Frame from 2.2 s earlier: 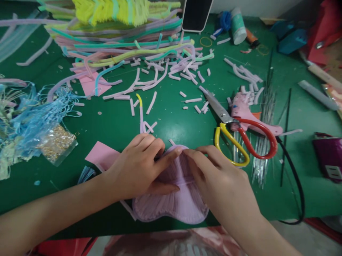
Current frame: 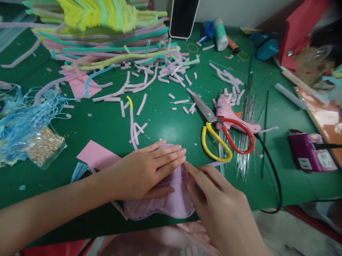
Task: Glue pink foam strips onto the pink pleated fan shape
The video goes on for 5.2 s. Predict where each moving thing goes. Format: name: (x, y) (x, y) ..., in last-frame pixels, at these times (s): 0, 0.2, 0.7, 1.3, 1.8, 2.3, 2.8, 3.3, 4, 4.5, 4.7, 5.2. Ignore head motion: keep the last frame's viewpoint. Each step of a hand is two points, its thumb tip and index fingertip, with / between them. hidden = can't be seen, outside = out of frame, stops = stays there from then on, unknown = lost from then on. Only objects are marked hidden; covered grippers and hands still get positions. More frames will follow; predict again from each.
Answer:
pink pleated fan: (162, 183) (164, 183) (162, 184) (161, 184) (159, 192) (160, 187) (161, 190) (130, 178) (145, 172) (144, 174) (143, 171) (145, 168)
pink hot glue gun: (230, 115) (230, 115) (230, 115) (230, 115) (230, 115) (230, 115) (230, 115) (230, 115) (256, 94) (321, 60) (276, 81) (203, 140)
long pink foam strip: hidden hidden hidden (189, 168) (198, 163) (196, 152) (185, 116) stops
left hand: (175, 190)/(187, 163) (175, 191)/(186, 162) (175, 191)/(186, 166) (173, 193)/(186, 166) (148, 158)/(159, 135) (128, 195)/(114, 180) (139, 188)/(125, 174) (133, 119)/(134, 130) (145, 121)/(145, 130) (143, 123)/(144, 131) (139, 121)/(142, 130) (140, 124)/(142, 135)
right hand: (192, 179)/(185, 167) (196, 186)/(188, 174) (194, 183)/(186, 175) (192, 179)/(185, 177) (221, 170)/(211, 157) (222, 165)/(213, 164) (208, 145)/(208, 132) (257, 125)/(257, 116) (258, 110)/(261, 94) (279, 90)/(282, 81) (248, 98)/(234, 103) (188, 148)/(177, 151)

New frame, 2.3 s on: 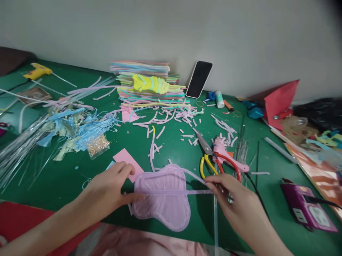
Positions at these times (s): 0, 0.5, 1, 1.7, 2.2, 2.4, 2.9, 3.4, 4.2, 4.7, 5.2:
pink pleated fan: (163, 195) (165, 192) (151, 172) (159, 173) stops
pink hot glue gun: (224, 154) (224, 154) (224, 154) (239, 140) (266, 129) (240, 135) (199, 162) (198, 159) (196, 158) (197, 157) (201, 158)
long pink foam strip: (196, 176) (190, 146) stops
left hand: (140, 192)/(132, 178) (151, 185)/(144, 173) (160, 139)/(157, 146) (165, 142)/(163, 148) (164, 142)/(162, 148) (161, 141)/(161, 147) (160, 143)/(159, 151) stops
right hand: (211, 184)/(206, 183) (202, 167)/(205, 159) (242, 163)/(245, 157) (243, 152)/(245, 142) (249, 141)/(254, 136) (228, 141)/(223, 143) (189, 167)/(181, 169) (191, 169)/(183, 169) (194, 167)/(183, 169) (197, 166)/(187, 170) (190, 166)/(190, 171)

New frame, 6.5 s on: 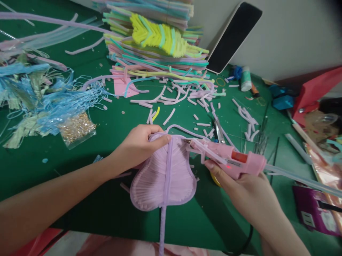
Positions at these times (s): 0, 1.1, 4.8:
pink hot glue gun: (231, 159) (232, 162) (233, 180)
right hand: (211, 165)/(200, 164) (211, 170)/(203, 162) (207, 177)/(209, 166)

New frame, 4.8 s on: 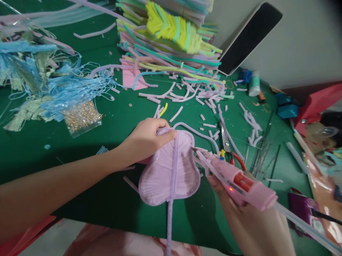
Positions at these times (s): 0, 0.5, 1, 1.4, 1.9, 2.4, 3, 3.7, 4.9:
pink hot glue gun: (237, 182) (236, 181) (228, 193) (221, 199) (217, 200) (216, 203) (218, 208) (219, 211) (222, 210)
right hand: (212, 177)/(213, 166) (216, 179)/(212, 167) (214, 192)/(210, 184) (211, 201)/(207, 194) (215, 207)/(212, 207) (215, 207)/(211, 208) (216, 211)/(214, 213) (217, 215)/(213, 218) (213, 203)/(217, 209)

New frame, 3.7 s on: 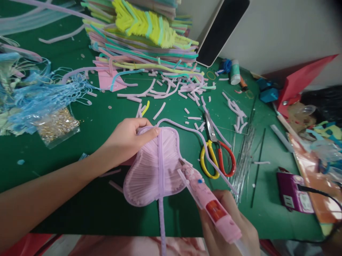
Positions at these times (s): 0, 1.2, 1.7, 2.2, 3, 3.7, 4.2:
pink pleated fan: (158, 167) (158, 167) (158, 167) (157, 169) (143, 150) (160, 154) (159, 156)
pink hot glue gun: (209, 201) (210, 200) (214, 205) (263, 147) (231, 135) stops
long pink foam strip: (201, 136) (201, 136) (201, 136) (201, 136) (191, 131) (194, 145) (191, 145)
left hand: (160, 130)/(152, 140) (160, 129)/(152, 140) (159, 129)/(152, 140) (161, 130)/(156, 137) (141, 107)/(136, 117) (145, 118)/(147, 123) (147, 116)/(146, 126)
right hand: (206, 205)/(203, 209) (201, 194)/(206, 200) (205, 202)/(209, 205) (255, 168)/(257, 152) (192, 133)/(192, 133) (194, 148)/(193, 150) (194, 150)/(190, 152)

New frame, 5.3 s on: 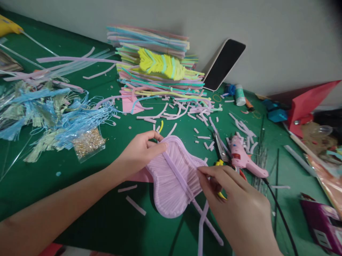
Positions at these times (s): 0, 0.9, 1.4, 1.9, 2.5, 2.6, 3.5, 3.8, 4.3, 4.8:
pink pleated fan: (174, 175) (173, 179) (173, 179) (175, 180) (174, 180) (174, 180) (173, 181) (171, 183) (170, 185) (169, 187)
left hand: (170, 146)/(164, 148) (167, 141)/(164, 151) (168, 149)/(172, 148) (166, 148)/(176, 148) (166, 153)/(170, 152) (168, 151)/(171, 153) (175, 147)/(173, 154) (178, 150)/(176, 150) (176, 158)/(172, 155) (178, 163)/(176, 160)
right hand: (205, 173)/(201, 174) (199, 175)/(190, 166) (197, 179)/(190, 168) (198, 178)/(191, 168) (197, 178)/(189, 168) (196, 178)/(188, 168) (195, 180)/(186, 168) (199, 182)/(185, 171) (199, 176)/(192, 176) (197, 177)/(191, 176)

